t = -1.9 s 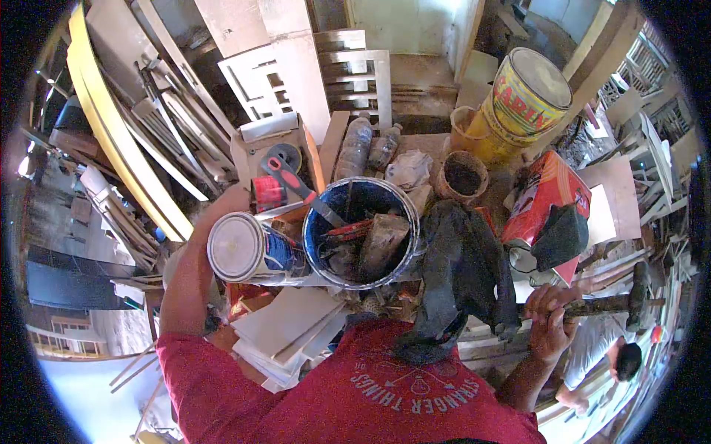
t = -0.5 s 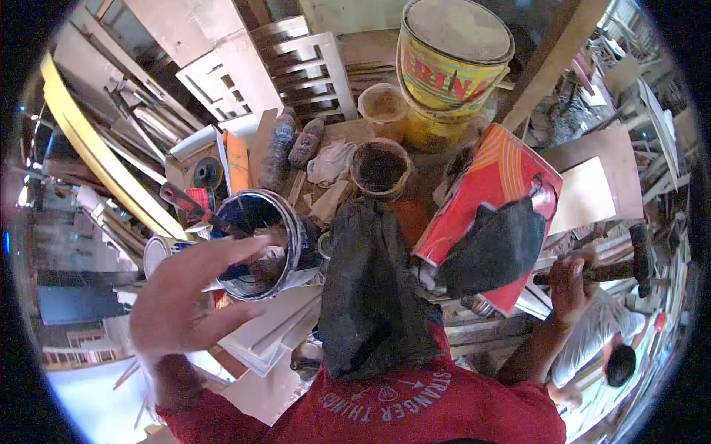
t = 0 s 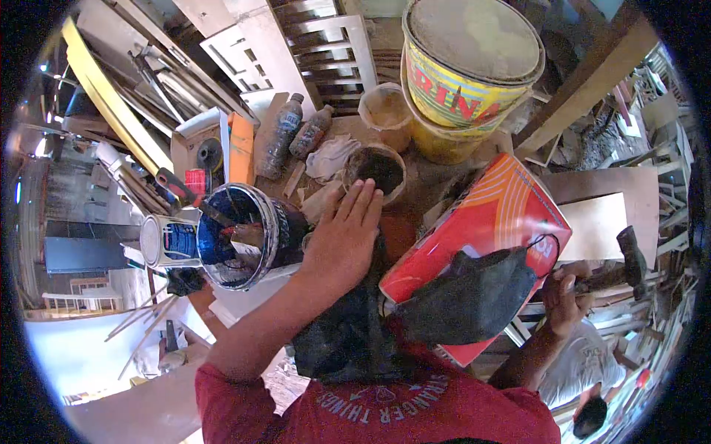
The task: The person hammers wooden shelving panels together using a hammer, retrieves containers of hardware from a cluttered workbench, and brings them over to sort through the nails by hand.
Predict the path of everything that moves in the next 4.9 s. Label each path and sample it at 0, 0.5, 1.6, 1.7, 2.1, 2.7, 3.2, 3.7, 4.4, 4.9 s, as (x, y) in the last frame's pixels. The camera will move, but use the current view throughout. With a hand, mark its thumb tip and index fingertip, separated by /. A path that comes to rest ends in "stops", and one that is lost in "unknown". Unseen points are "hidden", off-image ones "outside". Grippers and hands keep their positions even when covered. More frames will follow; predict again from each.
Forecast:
hammer: (609, 277) (610, 266) (607, 270) (613, 282) (534, 426) (179, 415) (175, 401) (189, 383) (268, 387) (249, 389)
worn beige tin can: (375, 172) (383, 189) (354, 205) (319, 227) (208, 370) (196, 421) (197, 413) (208, 389) (234, 384) (217, 379)
left hand: (370, 227)/(375, 194) (368, 245)/(381, 213) (326, 291)/(345, 267) (295, 318)/(307, 302) (206, 416)/(202, 416) outside (203, 439)/(181, 438) (204, 429)/(191, 384) (207, 402)/(214, 373) (199, 398)/(200, 370)
right hand: (567, 274)/(568, 274) (566, 275)/(571, 267) (565, 271)/(572, 271) (574, 277)/(574, 278) (493, 404)/(491, 395) (195, 438)/(195, 414) (195, 426)/(194, 405) (200, 412)/(205, 388) (254, 381)/(261, 390) (154, 424)/(150, 408)

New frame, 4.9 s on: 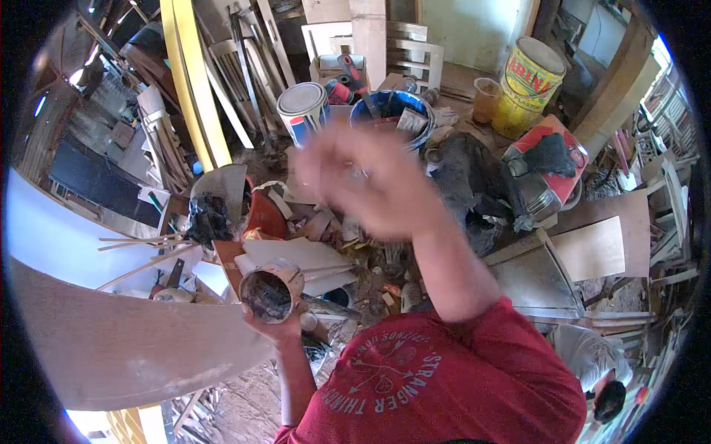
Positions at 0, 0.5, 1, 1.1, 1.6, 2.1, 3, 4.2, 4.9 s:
hammer: (320, 303) (309, 335) (315, 331) (315, 331) (313, 318) (314, 334) (321, 336) (280, 403) outside
worn beige tin can: (271, 292) (263, 336) (267, 336) (267, 335) (266, 317) (271, 341) (279, 346) (246, 410) outside
small red can: (338, 91) (338, 91) (371, 55) (412, 63) (453, 95) (397, 81) hidden hidden hidden
open white cardboard box: (337, 73) (337, 73) (337, 73) (337, 73) (337, 73) (337, 73) (339, 78) (214, 272) outside
black and yellow sanding disc: (343, 86) (343, 86) (343, 86) (343, 86) (343, 86) (343, 86) (343, 86) (226, 248) (222, 438)
bunch of dark nails: hidden hidden hidden hidden hidden hidden hidden (260, 256) (231, 440)
left hand: (241, 308)/(253, 275) (241, 356)/(241, 325) (246, 357)/(244, 328) (244, 355)/(244, 327) (241, 335)/(245, 305) (253, 365)/(252, 333) (260, 371)/(257, 341) (237, 429)/(232, 404) outside
right hand: (306, 178)/(306, 162) (350, 57)/(349, 66) (378, 46)/(381, 49) (420, 54)/(418, 53) (446, 79)/(445, 76) (393, 72)/(384, 72) (358, 93)/(369, 98) (244, 239)/(256, 216) (215, 435)/(219, 425)

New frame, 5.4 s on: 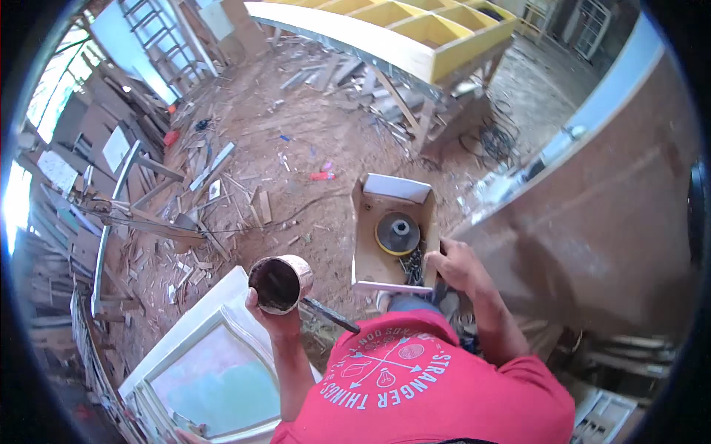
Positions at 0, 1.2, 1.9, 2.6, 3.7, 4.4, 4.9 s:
hammer: (322, 310) (286, 91) (239, 54) (207, 44) (230, 6) (258, 8) (264, 2)
worn beige tin can: (280, 283) (263, 65) (223, 41) (196, 37) outside (263, 2) outside
open white cardboard box: (394, 234) (316, 39) (252, 26) (224, 23) outside (270, 4) (270, 4)
black and yellow sanding disc: (398, 233) (318, 36) (253, 23) (224, 22) outside (272, 3) (283, 2)
bunch of dark nails: (412, 268) (337, 67) (268, 43) (236, 32) (268, 4) (270, 16) (270, 16)
left hand: (247, 293)/(264, 267) (243, 71)/(259, 67) (209, 45)/(218, 45) (187, 41)/(193, 40) outside outside/(265, 3) outside/(264, 2)
right hand: (431, 253)/(432, 247) (333, 33)/(339, 32) (264, 17)/(269, 19) (229, 15)/(234, 16) outside (266, 2)/outside (276, 0)/outside

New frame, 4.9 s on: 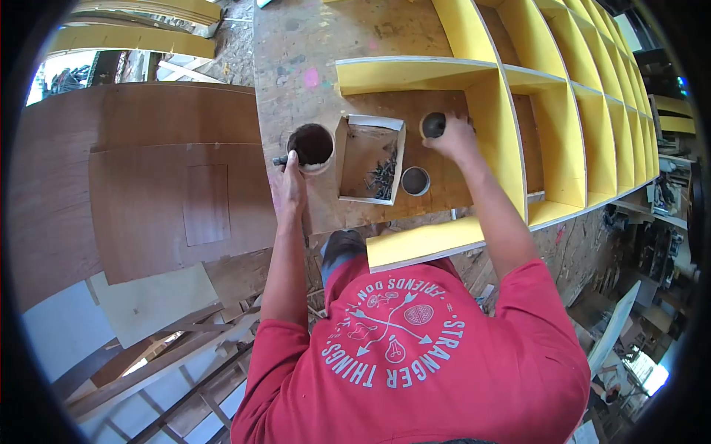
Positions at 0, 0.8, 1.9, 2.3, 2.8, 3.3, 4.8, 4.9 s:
hammer: (287, 166) (293, 192) stops
open white cardboard box: (370, 160) (382, 140) (388, 134) (394, 133) (397, 133) (397, 134) (444, 159) (445, 158)
black and yellow sanding disc: (433, 125) hidden (449, 138) stops
bunch of dark nails: (382, 178) (391, 160) (381, 163) (382, 159) (384, 163) hidden hidden hidden
left hand: (293, 152)/(299, 167) (361, 183)/(344, 176) (374, 179)/(349, 161) (382, 174)/(352, 157) (379, 169)/(360, 156) (377, 165)/(359, 154) (419, 186)/(404, 162) (419, 185)/(404, 161)
right hand: (429, 144)/(444, 115) (418, 116)/(420, 105) (393, 179)/(378, 164) (391, 173)/(378, 163) (399, 170)/(394, 160) (425, 188)/(420, 179) (435, 186)/(429, 169) (435, 187)/(431, 165)

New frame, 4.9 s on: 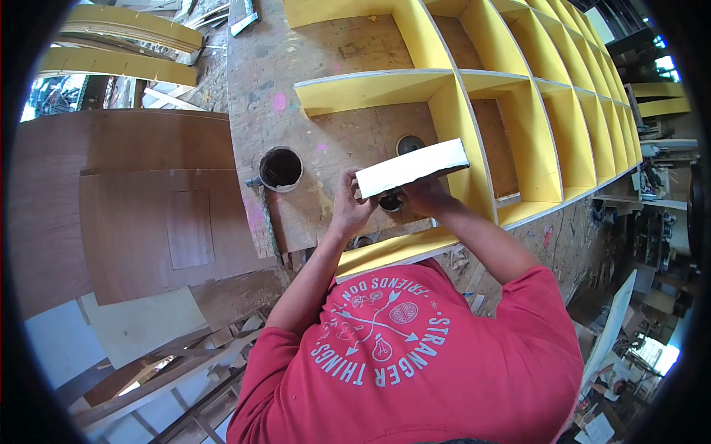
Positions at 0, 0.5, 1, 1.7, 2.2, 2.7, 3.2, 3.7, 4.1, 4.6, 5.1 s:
worn beige tin can: (281, 169) (281, 169) (281, 169) (281, 169) (273, 166) (360, 153) (380, 138) (361, 146) (308, 146) (285, 144) (295, 166)
open white cardboard box: (411, 169) (417, 178) (414, 173) (356, 154) (356, 160) stops
left hand: (381, 196)/(364, 173) (382, 198)/(368, 175) (380, 193)/(364, 170) (334, 179)/(334, 181) (307, 216)/(303, 212) (320, 219)/(310, 215) (319, 221)/(309, 215) (320, 221)/(311, 214) (319, 221)/(310, 214) (320, 221)/(311, 213) (288, 184)/(276, 171)
right hand: (399, 197)/(393, 176) (401, 199)/(397, 182) (398, 201)/(391, 184) (372, 174)/(370, 161) (274, 188)/(281, 138) (372, 173)/(347, 132) (373, 168)/(355, 144) (370, 162)/(348, 130) (313, 165)/(295, 124) (309, 158)/(297, 142) (326, 166)/(314, 161)

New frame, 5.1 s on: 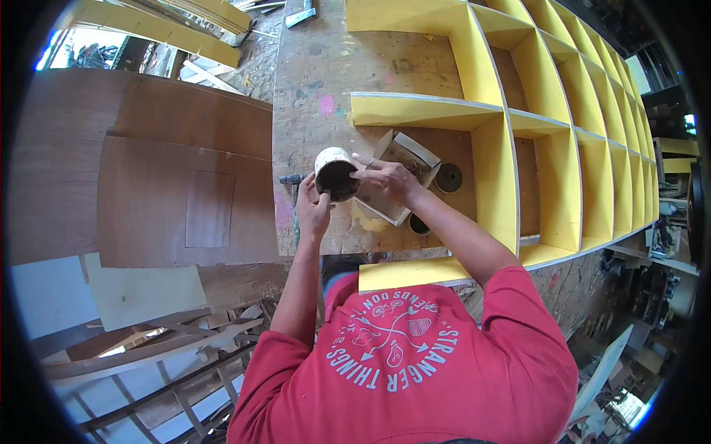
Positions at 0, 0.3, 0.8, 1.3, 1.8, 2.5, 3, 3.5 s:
worn beige tin can: (337, 174) (322, 176) (331, 166) stops
small pale stick: hidden (405, 176) (397, 180) (396, 166) (439, 203) hidden hidden (457, 201)
left hand: (325, 190)/(315, 175) (308, 186)/(302, 173) (324, 196)/(316, 187) (349, 217)/(347, 213) (353, 216)/(352, 211) (388, 172)/(390, 166) (387, 173)/(388, 167) (388, 181)/(398, 173)
right hand: (368, 180)/(357, 174) (425, 157)/(423, 152) (410, 190)/(411, 182) (410, 171)/(403, 165) (448, 199)/(445, 195) (407, 165)/(401, 160) (412, 163)/(408, 160) (412, 162)/(408, 157)

